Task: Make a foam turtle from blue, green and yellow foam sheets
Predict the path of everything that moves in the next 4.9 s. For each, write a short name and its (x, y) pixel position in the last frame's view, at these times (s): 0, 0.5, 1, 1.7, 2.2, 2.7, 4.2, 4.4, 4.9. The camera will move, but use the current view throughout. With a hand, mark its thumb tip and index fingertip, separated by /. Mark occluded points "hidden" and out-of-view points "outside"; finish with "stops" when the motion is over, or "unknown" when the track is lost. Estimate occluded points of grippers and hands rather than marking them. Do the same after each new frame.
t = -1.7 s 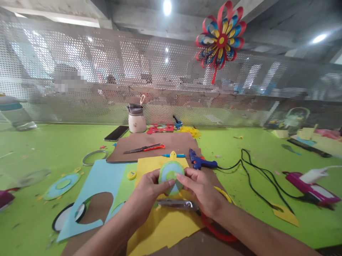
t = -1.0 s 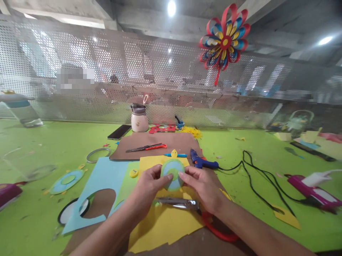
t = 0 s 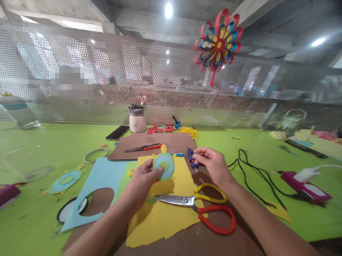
blue and green foam turtle with yellow head: (164, 166) (164, 165) (158, 161) (146, 155) (161, 161) (165, 164) (167, 172) (169, 171) (164, 167)
left hand: (168, 167)/(165, 165) (167, 165)/(166, 163) (162, 162)/(160, 159) (150, 155)/(143, 156) (162, 161)/(164, 160) (164, 166)/(170, 165) (169, 171)/(169, 171) (170, 170)/(169, 171) (166, 165)/(165, 165)
right hand: (194, 155)/(195, 152) (197, 152)/(195, 152) (199, 152)/(198, 149) (201, 155)/(202, 139) (186, 166)/(183, 164) (180, 174)/(177, 170) (197, 154)/(197, 149) (200, 151)/(199, 148) (197, 150)/(199, 157)

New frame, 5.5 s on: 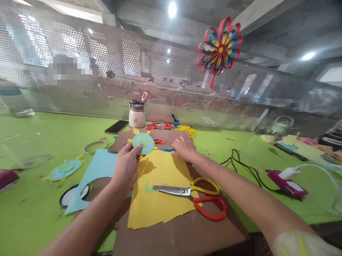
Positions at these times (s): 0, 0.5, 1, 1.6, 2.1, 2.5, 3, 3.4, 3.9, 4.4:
blue and green foam turtle with yellow head: (143, 144) (150, 147) (168, 166) (159, 150) (160, 151) (160, 149) (154, 150) (159, 159) (158, 171) (158, 171)
blue pen: (169, 150) (173, 145) (199, 153) (192, 158) (199, 175) (199, 181) (206, 177) (210, 170) (192, 159) (174, 154)
scissors with red and yellow handles: (186, 192) (186, 192) (186, 192) (186, 192) (186, 192) (187, 193) (191, 189) (195, 180) (190, 179) (196, 180)
left hand: (146, 144)/(141, 146) (153, 148)/(150, 148) (168, 166)/(162, 157) (157, 150)/(148, 139) (159, 151)/(151, 138) (157, 149)/(150, 132) (153, 150)/(147, 139) (157, 159)/(154, 147) (150, 159)/(150, 151) (79, 135)/(81, 134)
right hand: (173, 151)/(174, 150) (178, 148)/(177, 148) (201, 153)/(197, 146) (193, 175)/(193, 172) (208, 203)/(201, 196) (209, 201)/(204, 200) (211, 199)/(209, 195) (213, 189)/(212, 187) (194, 178)/(190, 170) (177, 164)/(174, 157)

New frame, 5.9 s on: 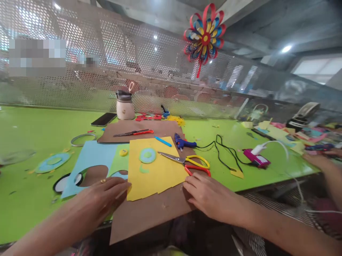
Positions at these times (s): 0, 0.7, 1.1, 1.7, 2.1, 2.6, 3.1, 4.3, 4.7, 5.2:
small yellow foam scrap: (237, 173) (235, 167) (236, 161) (161, 143) (158, 146) (159, 145) (159, 146) (158, 143) stops
left hand: (118, 198)/(132, 192) (114, 190)/(125, 184) (119, 185)/(128, 178) (164, 141)/(164, 144) (157, 144)/(156, 146) (159, 146)/(158, 139) (160, 146)/(159, 140) (160, 143)/(161, 149) (162, 147)/(160, 152) (161, 144)/(158, 151)
right hand: (189, 202)/(187, 196) (240, 171)/(236, 170) (236, 163)/(235, 164) (161, 148)/(156, 136) (162, 149)/(160, 144) (161, 147)/(162, 151) stops

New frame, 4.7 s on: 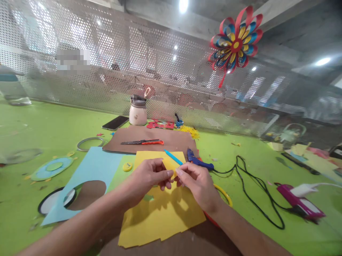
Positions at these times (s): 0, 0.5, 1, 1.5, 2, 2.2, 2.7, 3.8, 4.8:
small yellow foam scrap: (173, 171) (173, 169) (172, 169) (172, 168) (173, 169) (172, 169) (176, 168) (174, 175) (180, 183)
left hand: (177, 173)/(173, 178) (176, 168)/(171, 177) (166, 162)/(167, 161) (166, 165)/(168, 160) (167, 165)/(166, 164) (170, 164)/(168, 166) (171, 167)/(171, 169) (173, 167)/(172, 172) (176, 179)/(174, 185)
right hand: (176, 170)/(176, 178) (177, 170)/(176, 177) (176, 171)/(176, 176) (177, 171)/(176, 176) (177, 171)/(177, 177) (177, 171)/(176, 178) (178, 173)/(176, 164) (176, 176)/(172, 173) (179, 169)/(174, 169)

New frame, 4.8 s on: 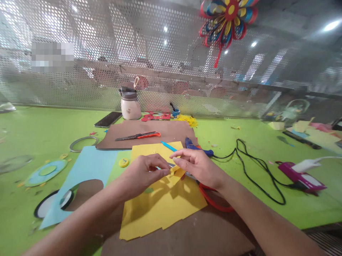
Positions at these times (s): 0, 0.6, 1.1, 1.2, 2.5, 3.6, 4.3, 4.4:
small yellow foam scrap: (176, 175) (177, 177) (178, 178) (178, 178) (179, 177) (180, 175) (169, 154) (169, 153)
left hand: (172, 171)/(170, 178) (174, 171)/(170, 182) (175, 173)/(170, 184) (174, 174)/(170, 182) (174, 174)/(172, 179) (175, 177)/(172, 180) (168, 161)/(163, 166) (169, 162)/(164, 167)
right hand: (173, 160)/(169, 161) (170, 163)/(177, 171) (170, 164)/(177, 171) (170, 163)/(176, 171) (168, 169)/(176, 172) (170, 168)/(173, 168) (166, 170)/(166, 167) (167, 168)/(169, 169)

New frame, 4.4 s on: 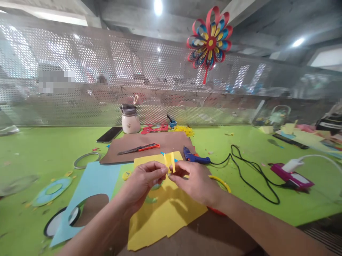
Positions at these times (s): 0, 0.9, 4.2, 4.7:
scissors with red and yellow handles: (206, 196) (195, 185) (193, 184) (202, 189)
small yellow foam scrap: (170, 163) (160, 156) (151, 187) (153, 185)
left hand: (170, 170)/(166, 176) (161, 161)/(159, 166) (168, 167)/(163, 172) (167, 167)/(166, 168)
right hand: (169, 177)/(171, 177) (222, 199)/(199, 180) (190, 198)/(190, 189) (218, 199)/(207, 187)

